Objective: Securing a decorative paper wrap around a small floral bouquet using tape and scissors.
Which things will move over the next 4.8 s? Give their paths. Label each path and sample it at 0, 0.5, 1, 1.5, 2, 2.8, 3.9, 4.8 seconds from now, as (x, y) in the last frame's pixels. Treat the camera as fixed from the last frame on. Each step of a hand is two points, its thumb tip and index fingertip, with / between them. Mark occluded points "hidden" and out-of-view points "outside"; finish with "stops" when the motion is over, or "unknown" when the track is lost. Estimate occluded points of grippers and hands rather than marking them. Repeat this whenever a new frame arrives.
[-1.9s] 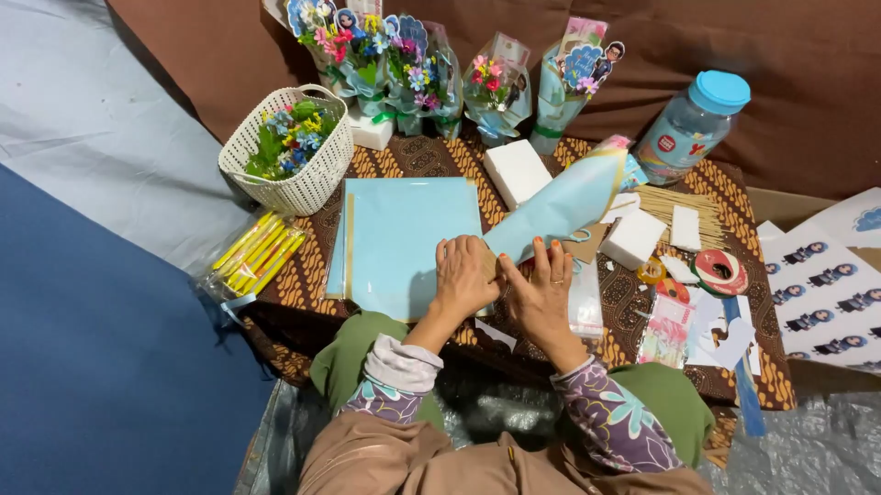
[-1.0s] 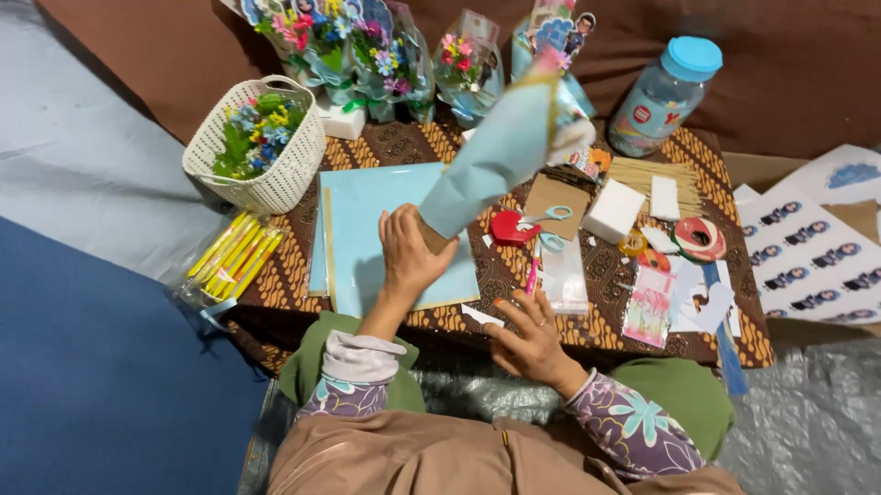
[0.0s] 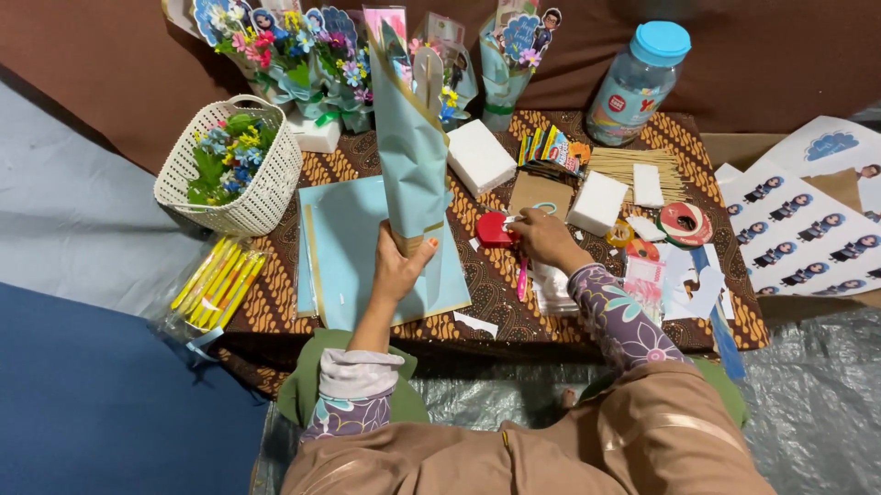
small bouquet wrapped in light blue paper: (412, 144) (414, 152) (426, 161) (425, 161) (429, 166) (427, 173) (401, 170) (430, 175)
red tape dispenser: (496, 228) (501, 246) (493, 260) (507, 239) (507, 243) (495, 233) (482, 249) (482, 263)
left hand: (440, 241)/(409, 221) (438, 248)/(421, 225) (442, 250)/(431, 227) (441, 249)/(432, 225) (431, 248)/(435, 229) (435, 257)/(432, 242) (409, 250)/(427, 231) (429, 257)/(432, 255)
right hand: (522, 235)/(509, 224) (506, 238)/(516, 243) (500, 241)/(508, 256) (551, 235)/(532, 248) (514, 267)/(519, 224) (504, 244)/(514, 227) (498, 243)/(497, 236) (497, 261)/(497, 271)

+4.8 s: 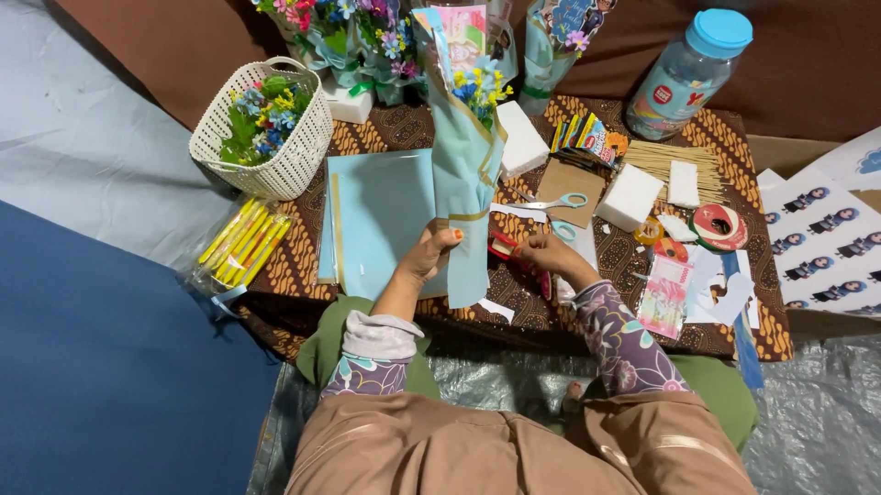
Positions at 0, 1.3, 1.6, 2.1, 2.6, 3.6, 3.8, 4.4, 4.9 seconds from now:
small bouquet wrapped in light blue paper: (465, 151) (514, 190) (497, 187) (465, 188) (421, 181) (396, 182) (405, 186) (476, 150) (526, 155)
red tape dispenser: (507, 249) (523, 257) (509, 259) (490, 256) (475, 242) (479, 234) (485, 238) (476, 228) (468, 220)
left hand: (456, 236)/(460, 233) (489, 258)/(493, 247) (470, 250)/(474, 244) (445, 246)/(452, 245) (416, 244)/(443, 228) (394, 252)/(431, 232) (406, 250)/(442, 234) (481, 224)/(477, 216) (514, 244)/(489, 223)
right hand: (522, 248)/(521, 258) (522, 254)/(527, 258) (531, 253)/(534, 258) (530, 249)/(538, 257) (515, 241)/(530, 248) (507, 232)/(533, 242) (507, 231)/(532, 242) (592, 237)/(600, 239) (551, 240)/(545, 232)

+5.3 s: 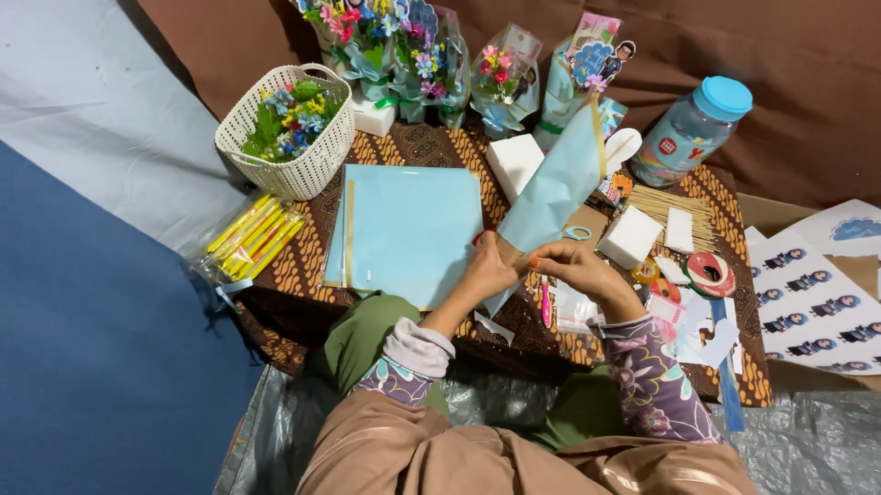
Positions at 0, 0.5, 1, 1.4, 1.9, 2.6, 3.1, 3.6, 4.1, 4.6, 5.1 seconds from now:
small bouquet wrapped in light blue paper: (556, 190) (544, 179) (540, 179) (546, 182) (544, 177) (536, 169) (532, 168) (532, 162) (527, 157) stops
left hand: (522, 269)/(500, 242) (532, 255)/(492, 236) (523, 256)/(492, 235) (533, 258)/(502, 238) (545, 253)/(513, 234) (534, 253)/(500, 229) (530, 248)/(495, 229) (507, 250)/(489, 225) (525, 245)/(488, 222) (515, 245)/(485, 221) (516, 246)/(488, 221)
right hand: (531, 267)/(526, 261) (546, 262)/(540, 260) (575, 262)/(560, 266) (534, 233)/(520, 248) (498, 229)/(495, 234) (507, 237)/(513, 250) (506, 239)/(516, 254) (512, 236)/(522, 248) (512, 244)/(520, 250) (522, 245)/(523, 245) (522, 249)/(524, 245)

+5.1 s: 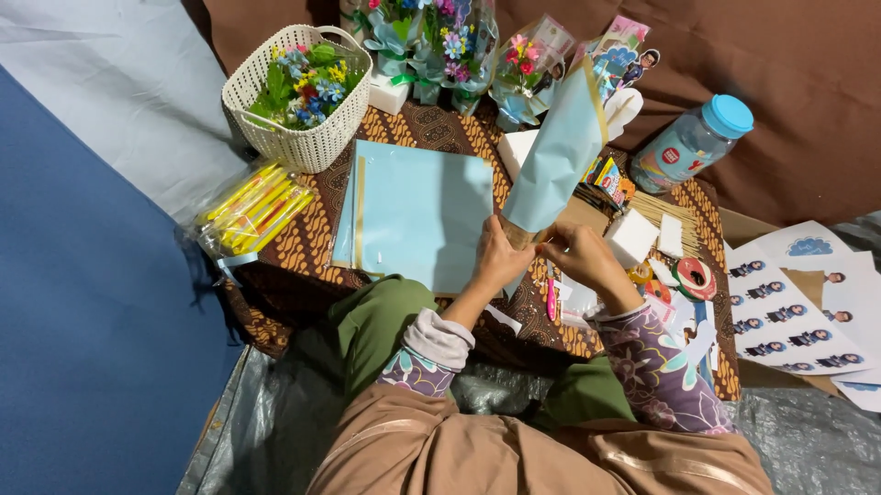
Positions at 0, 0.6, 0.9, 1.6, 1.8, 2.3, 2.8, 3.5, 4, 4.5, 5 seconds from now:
small bouquet wrapped in light blue paper: (557, 158) (539, 150) (550, 151) (547, 153) (545, 151) (546, 152) (545, 153) (547, 152) (546, 155) (548, 164) (564, 175)
left hand: (532, 247)/(504, 219) (534, 240)/(503, 219) (542, 243)/(511, 223) (542, 243)/(510, 224) (541, 241)/(506, 226) (537, 241)/(503, 226) (542, 239)/(503, 223) (536, 244)/(504, 222) (541, 245)/(505, 219) (539, 253)/(523, 234) (556, 270)/(531, 236)
right hand: (542, 251)/(543, 248) (557, 242)/(556, 222) (539, 224)/(530, 220) (521, 226)/(510, 222) (528, 229)/(515, 229) (537, 236)/(523, 230) (541, 239)/(536, 224) (539, 236)/(550, 219) (539, 233)/(568, 220) (566, 233)/(559, 235) (550, 252)/(547, 245)

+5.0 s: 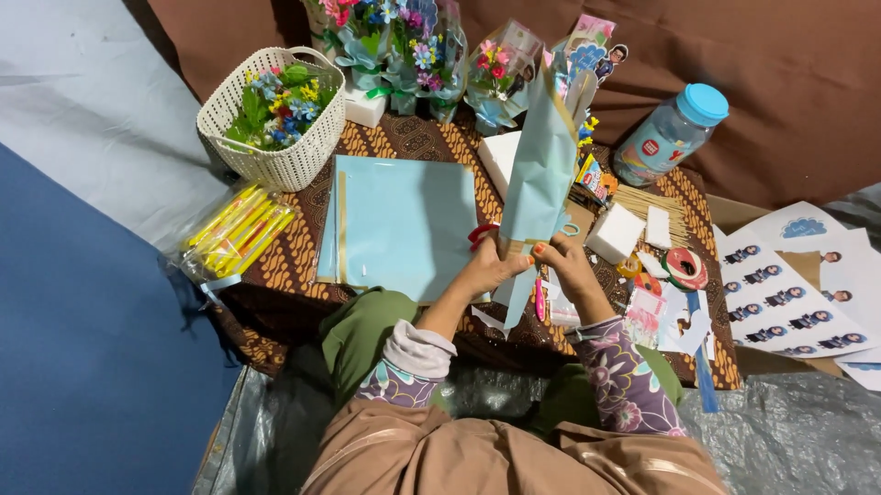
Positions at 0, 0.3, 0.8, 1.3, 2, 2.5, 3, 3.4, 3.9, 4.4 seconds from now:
small bouquet wrapped in light blue paper: (541, 168) (541, 171) (555, 168) (560, 169) (561, 167) (553, 170) (536, 173) (523, 178) (516, 181) (512, 184)
left hand: (540, 263)/(516, 231) (537, 256)/(514, 237) (535, 238)/(515, 234) (524, 242)/(526, 234) (527, 246)/(527, 244) (510, 237)/(499, 224) (517, 247)/(495, 232) (512, 236)/(494, 225) (511, 234)/(503, 230) (531, 244)/(506, 227)
right hand: (533, 245)/(531, 239) (538, 246)/(536, 245) (549, 247)/(545, 242) (554, 247)/(546, 236) (562, 246)/(551, 240) (545, 240)/(545, 235) (519, 245)/(551, 221) (511, 254)/(548, 224) (505, 263)/(544, 226) (499, 269)/(540, 231)

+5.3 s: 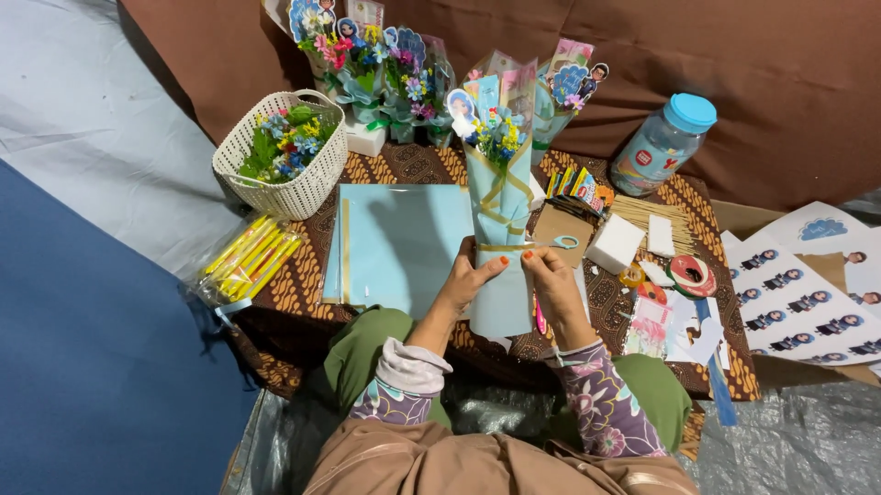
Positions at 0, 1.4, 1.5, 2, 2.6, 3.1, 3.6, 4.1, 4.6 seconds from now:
small bouquet wrapped in light blue paper: (500, 199) (527, 184) (522, 185) (498, 175) (492, 168) (502, 172) (442, 158) (424, 158) (427, 156)
left hand: (516, 263)/(494, 240) (513, 276)/(500, 248) (511, 280)/(497, 247) (498, 265)/(490, 245) (494, 258)/(491, 245) (507, 263)/(500, 245) (456, 241)/(443, 228) (444, 239)/(430, 226) (445, 244)/(431, 229)
right hand: (525, 256)/(528, 260) (507, 257)/(519, 254) (504, 260)/(517, 252) (509, 271)/(513, 244) (519, 257)/(514, 240) (528, 245)/(519, 243) (608, 253)/(610, 249) (510, 266)/(504, 258) (486, 263)/(485, 262)

